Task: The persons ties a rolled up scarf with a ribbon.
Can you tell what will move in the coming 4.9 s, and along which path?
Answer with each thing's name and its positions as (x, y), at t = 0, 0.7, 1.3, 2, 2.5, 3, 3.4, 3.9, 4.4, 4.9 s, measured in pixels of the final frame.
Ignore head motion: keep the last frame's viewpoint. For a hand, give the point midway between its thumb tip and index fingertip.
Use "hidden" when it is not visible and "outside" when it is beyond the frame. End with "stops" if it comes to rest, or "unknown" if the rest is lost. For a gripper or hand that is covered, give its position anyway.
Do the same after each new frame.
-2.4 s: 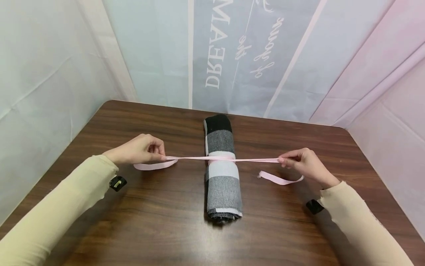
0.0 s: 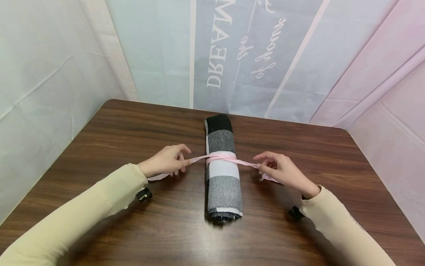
left hand: (193, 160) (193, 169) (189, 155) (191, 144) (187, 139) (194, 135) (202, 131) (213, 130) (222, 133) (227, 136)
right hand: (260, 165) (255, 169) (258, 158) (259, 153) (260, 151) (256, 146) (249, 141) (236, 138) (226, 136) (224, 135)

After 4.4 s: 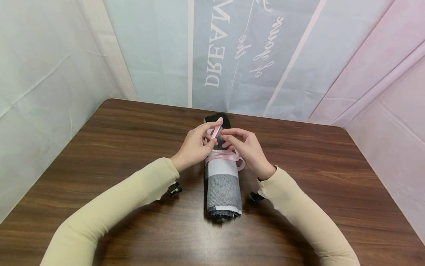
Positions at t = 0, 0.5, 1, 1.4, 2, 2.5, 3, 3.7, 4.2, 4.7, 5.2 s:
left hand: (221, 131) (226, 134) (230, 134) (227, 133) (223, 136) (219, 140) (213, 142) (219, 136) (225, 140) stops

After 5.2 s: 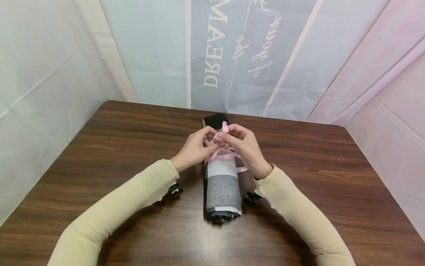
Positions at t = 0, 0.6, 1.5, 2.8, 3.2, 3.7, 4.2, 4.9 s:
pink ribbon: (222, 151) (222, 152) (222, 146) (218, 142) (218, 142) (217, 140) (215, 139) (221, 139)
left hand: (224, 142) (223, 142) (219, 143) (211, 138) (209, 133) (205, 129) (203, 126) (200, 126)
right hand: (224, 135) (226, 135) (230, 139) (233, 139) (233, 139) (234, 138) (236, 138) (244, 138)

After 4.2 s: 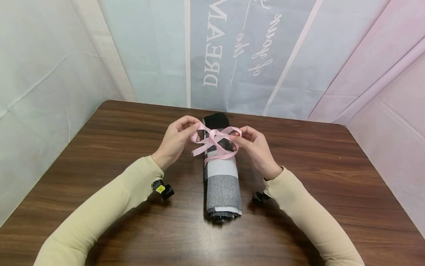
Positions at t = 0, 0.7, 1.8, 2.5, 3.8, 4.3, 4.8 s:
pink ribbon: (215, 139) (221, 139) (224, 141) (223, 142) (222, 147) stops
left hand: (202, 126) (200, 125) (181, 131) (172, 133) (161, 141) (157, 144) (154, 147)
right hand: (237, 138) (244, 137) (265, 139) (276, 140) (295, 146) (297, 146) (301, 149)

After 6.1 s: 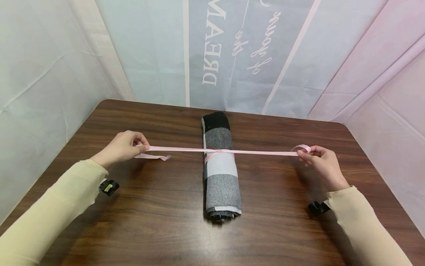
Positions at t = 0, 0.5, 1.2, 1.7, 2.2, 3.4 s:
left hand: (148, 149) (147, 149) (146, 150) (154, 150) (158, 150) (159, 144)

